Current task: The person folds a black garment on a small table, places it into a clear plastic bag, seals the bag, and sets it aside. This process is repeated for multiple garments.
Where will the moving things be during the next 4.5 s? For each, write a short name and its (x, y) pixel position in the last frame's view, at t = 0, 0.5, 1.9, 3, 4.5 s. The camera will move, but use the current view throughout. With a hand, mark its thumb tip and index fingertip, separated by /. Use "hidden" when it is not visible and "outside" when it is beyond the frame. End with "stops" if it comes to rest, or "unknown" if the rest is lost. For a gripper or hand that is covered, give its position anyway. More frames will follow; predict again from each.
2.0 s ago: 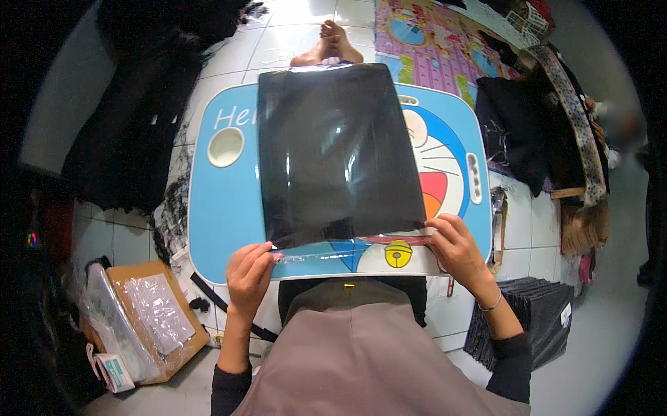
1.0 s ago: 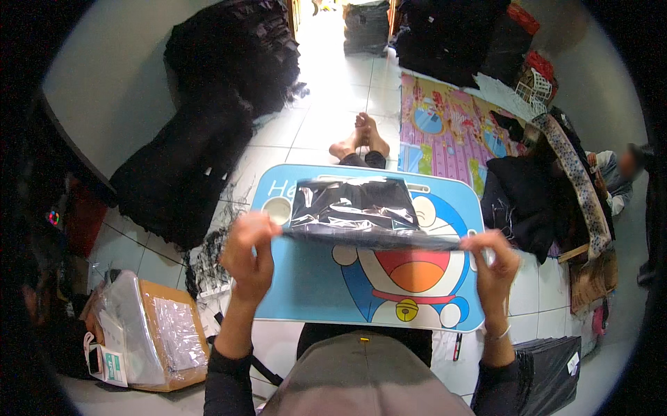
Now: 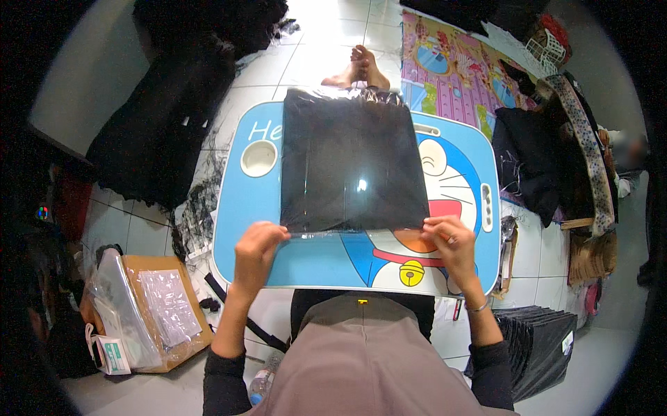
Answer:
black garment in clear plastic bag: (352, 163) (351, 165) (354, 165) (409, 171) (348, 221)
left hand: (283, 234)/(281, 234) (282, 249)/(280, 247) (283, 237)/(280, 229) (297, 251)/(279, 215) (318, 289)/(327, 282)
right hand: (425, 232)/(428, 226) (371, 251)/(370, 239) (429, 231)/(434, 229) (339, 162)/(343, 126) (370, 328)/(354, 278)

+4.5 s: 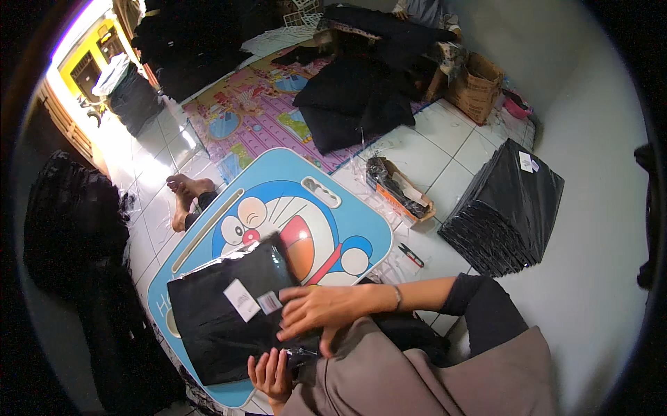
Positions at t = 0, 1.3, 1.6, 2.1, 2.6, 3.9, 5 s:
black garment in clear plastic bag: (238, 310) (519, 198) (519, 196) (520, 191) (517, 189) (488, 209) (488, 209)
left hand: (282, 360)/(282, 352) (237, 336)/(229, 326) (225, 342)/(214, 330) (237, 336)/(227, 321) (246, 319)/(237, 303) (215, 354)/(202, 342) (133, 393)/(138, 389)
right hand: (336, 352)/(287, 335) (519, 226)/(525, 202) (521, 171)/(525, 162) (517, 164)/(527, 161) (514, 169)/(526, 166) (447, 191)/(455, 153) (220, 290)/(205, 280)

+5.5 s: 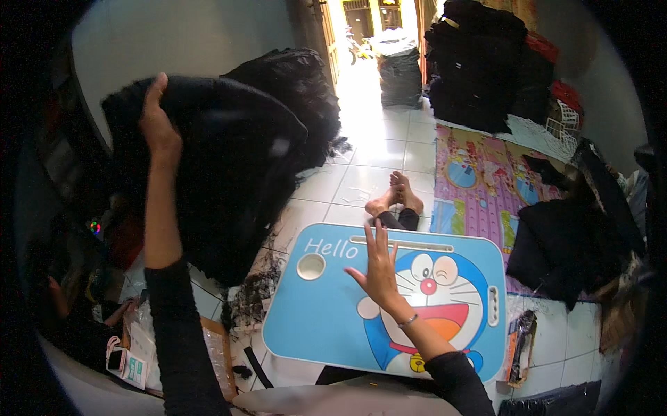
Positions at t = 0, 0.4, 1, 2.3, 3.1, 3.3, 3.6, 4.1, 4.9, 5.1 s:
black trousers: (224, 166) (290, 256) (303, 287) (293, 297) (392, 307) (400, 301) (398, 302) (391, 302) stops
left hand: (162, 82)/(165, 77) (204, 213)/(204, 194) (294, 351)/(273, 326) (216, 248)/(196, 234) (247, 354)/(248, 356) (282, 303)/(273, 285) (320, 309)/(302, 282) (310, 313)/(276, 290) (299, 329)/(287, 311) (300, 324)/(272, 296)
right hand: (346, 271)/(369, 225) (372, 254)/(387, 208) (359, 252)/(361, 235) (378, 239)/(381, 235) (515, 317)/(540, 308) (376, 332)/(382, 299) (503, 269)/(510, 260) (507, 290)/(514, 274) (512, 286)/(524, 285) (510, 290)/(523, 286)

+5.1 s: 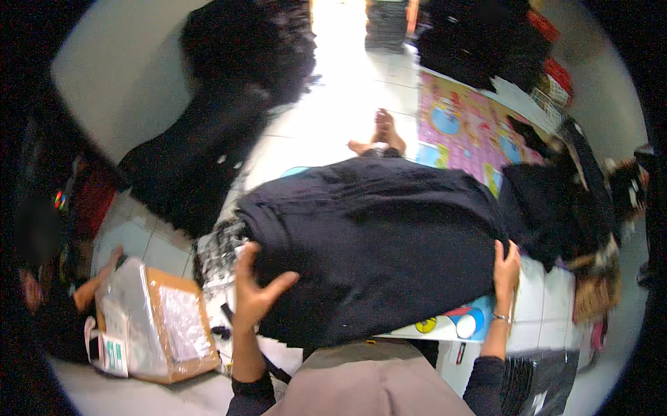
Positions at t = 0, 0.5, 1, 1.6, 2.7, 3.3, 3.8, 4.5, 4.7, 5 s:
black trousers: (375, 250) (383, 251) (383, 251) (384, 255) (388, 253) (388, 254) (390, 254) (385, 253) stops
black and red thread snips: (460, 353) (460, 353) hidden hidden hidden (336, 238) (355, 235) (368, 257) (369, 259) (362, 267)
left hand: (286, 276)/(250, 245) (277, 237)/(268, 210) (270, 238)/(246, 220) (308, 267)/(283, 251) (322, 245)/(335, 233) (327, 246)/(332, 240) (327, 242)/(329, 238) (349, 280)/(349, 266) (346, 281)/(346, 272) (334, 259)/(334, 259)
right hand: (499, 242)/(510, 240) (505, 320)/(503, 323) (449, 352)/(457, 347) (416, 232)/(415, 226) (363, 238)/(365, 247) (340, 257)/(359, 263) (359, 253)/(375, 242) (371, 272)/(377, 271) (368, 275)/(377, 274) (357, 281)/(373, 282)

